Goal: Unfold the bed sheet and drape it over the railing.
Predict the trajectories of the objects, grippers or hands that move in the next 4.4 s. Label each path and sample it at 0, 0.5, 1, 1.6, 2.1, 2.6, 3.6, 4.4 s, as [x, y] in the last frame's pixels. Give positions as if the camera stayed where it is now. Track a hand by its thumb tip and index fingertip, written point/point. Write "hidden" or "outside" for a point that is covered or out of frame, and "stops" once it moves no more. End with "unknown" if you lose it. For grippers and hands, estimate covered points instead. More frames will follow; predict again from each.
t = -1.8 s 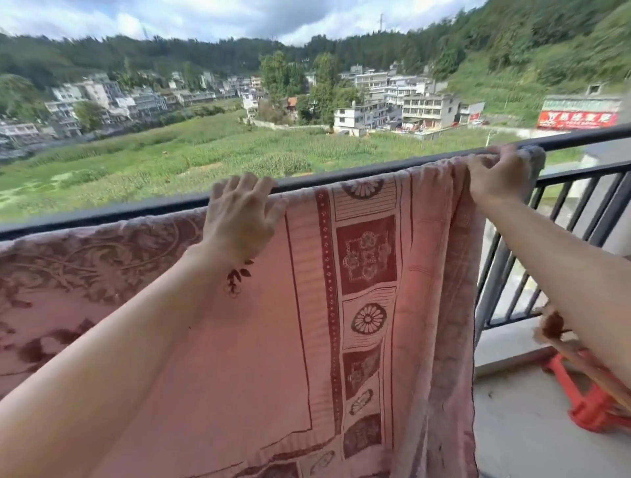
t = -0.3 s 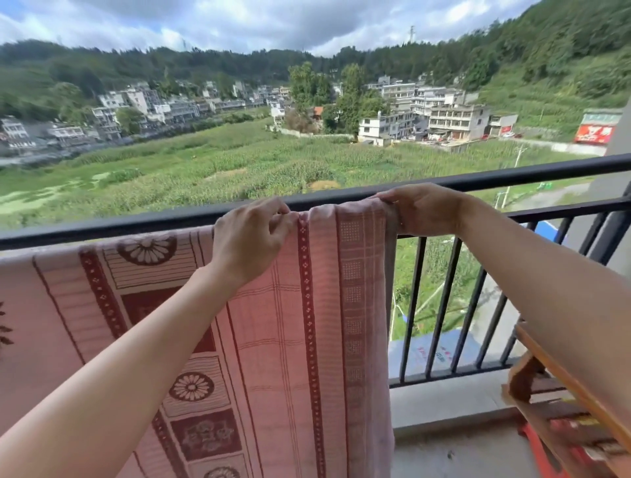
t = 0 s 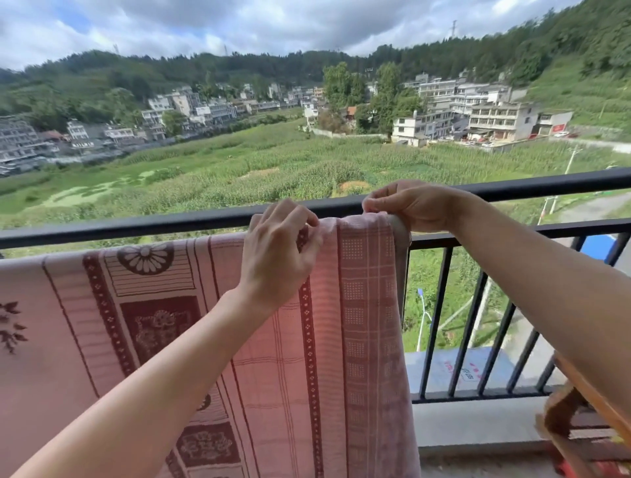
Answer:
pink patterned bed sheet: [187, 350] [116, 435] outside outside outside outside outside outside
left hand: [319, 229]/[311, 230] [334, 291]/[326, 302] [21, 283]/[24, 297] outside outside outside outside outside
right hand: [368, 207]/[369, 218] [320, 262]/[302, 269] [169, 256]/[163, 270] outside outside outside outside outside

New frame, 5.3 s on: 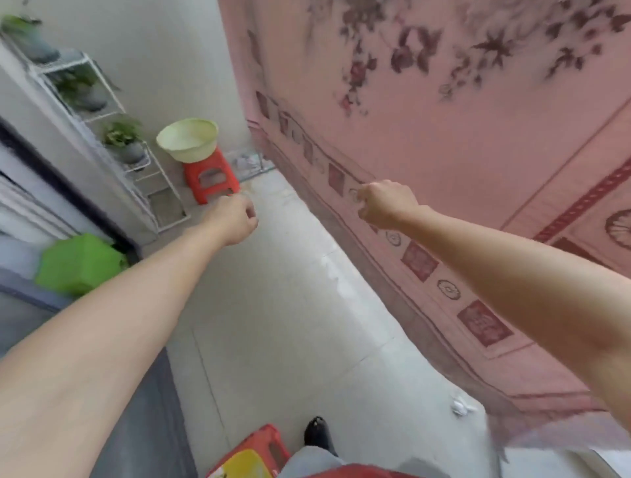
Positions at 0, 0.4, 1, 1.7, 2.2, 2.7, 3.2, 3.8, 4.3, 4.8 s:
pink patterned bed sheet: [444, 168] [444, 168] [444, 168] [444, 168] [444, 168] [325, 17] [327, 18] [327, 8] [324, 9] [329, 22]
left hand: [255, 217]/[254, 220] [219, 182]/[216, 186] [214, 109]/[212, 113] [207, 24]/[206, 26] outside outside outside outside outside outside
right hand: [366, 210]/[361, 204] [310, 170]/[309, 168] [279, 95]/[279, 97] [256, 4]/[257, 1] outside outside outside outside outside outside

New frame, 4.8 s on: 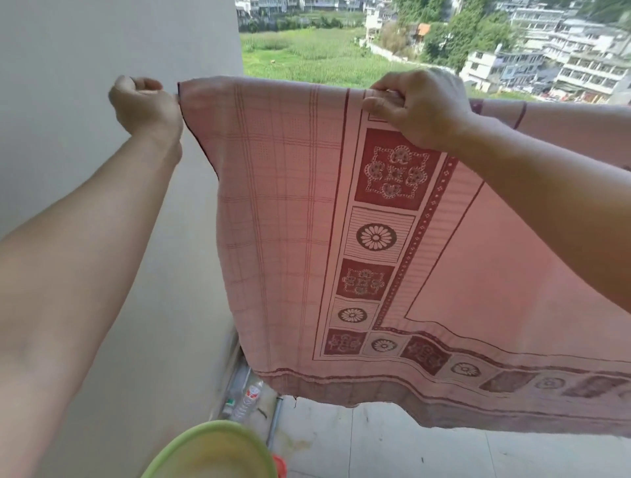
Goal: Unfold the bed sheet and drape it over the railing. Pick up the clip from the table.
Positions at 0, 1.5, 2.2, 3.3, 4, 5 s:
pink patterned bed sheet: [434, 256] outside stops
left hand: [167, 100]/[159, 86] outside outside outside outside outside
right hand: [363, 97]/[371, 88] outside outside outside outside outside

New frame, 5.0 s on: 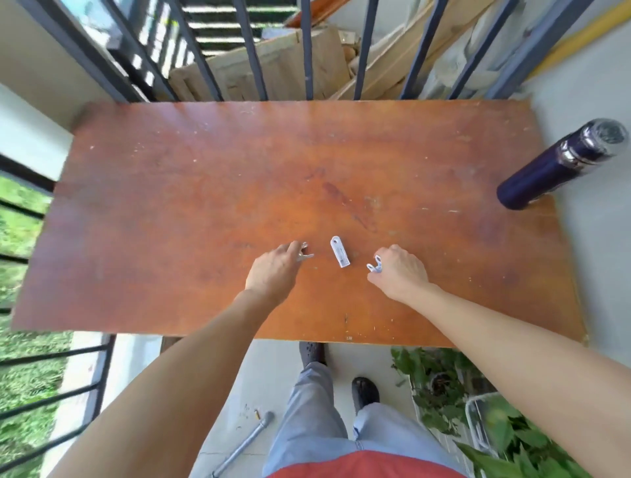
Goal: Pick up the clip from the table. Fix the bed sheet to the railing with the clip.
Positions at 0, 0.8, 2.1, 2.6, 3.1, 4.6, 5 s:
silver metal clip: [376, 264] outside hidden hidden hidden hidden hidden
left hand: [299, 260]/[297, 248] outside unknown
right hand: [372, 272]/[377, 261] outside unknown

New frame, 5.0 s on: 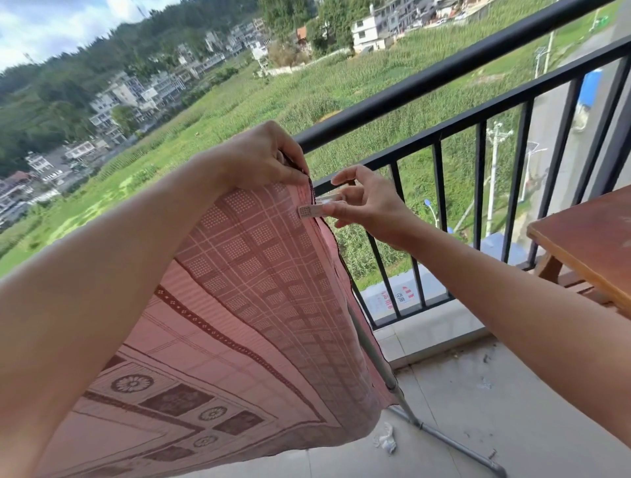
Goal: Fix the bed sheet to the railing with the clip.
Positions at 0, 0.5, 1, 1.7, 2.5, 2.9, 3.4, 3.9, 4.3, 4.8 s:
pink patterned bed sheet: [207, 340] [201, 346] [210, 321] [219, 325] [256, 321] [248, 305] [243, 300] [245, 296] [262, 295] [262, 295]
silver metal clip: hidden hidden [338, 369] [399, 362] [446, 345] [404, 322] [379, 319] [383, 320] [385, 323] hidden
left hand: [308, 182]/[309, 182] [308, 207]/[321, 176] [346, 383]/[348, 374] [365, 337]/[370, 327] [352, 303]/[358, 294] [356, 294]/[361, 299] [363, 289]/[368, 297] [361, 285]/[367, 294] [387, 288]/[391, 285] [583, 362]/[592, 363]
right hand: [324, 212]/[330, 187] [386, 233]/[388, 218] [383, 353]/[384, 337] [406, 365]/[413, 355] [450, 351]/[455, 344] [405, 327]/[412, 327] [385, 322]/[387, 320] [386, 329]/[386, 317] [428, 338]/[428, 320] outside

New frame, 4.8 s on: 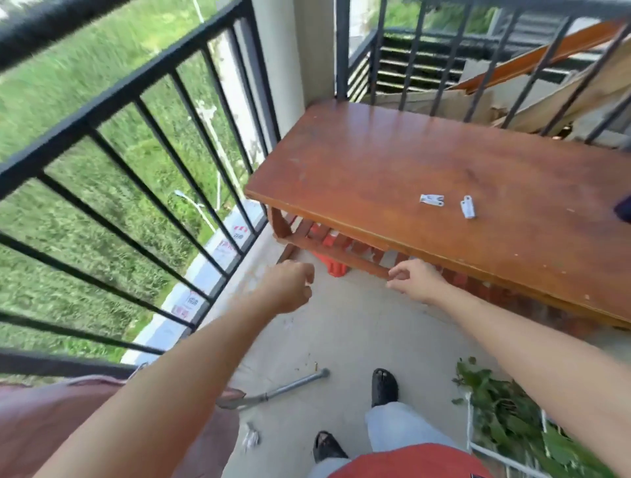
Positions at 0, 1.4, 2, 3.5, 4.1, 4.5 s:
silver metal clip: [432, 200] [445, 186] [399, 206] hidden hidden hidden
silver metal clip: [467, 207] [474, 178] [443, 178] hidden hidden hidden
left hand: [304, 285]/[309, 281] [429, 204]/[435, 200] [382, 226]/[376, 224] outside unknown
right hand: [385, 284]/[389, 276] [463, 206]/[465, 203] [431, 200]/[424, 196] outside unknown

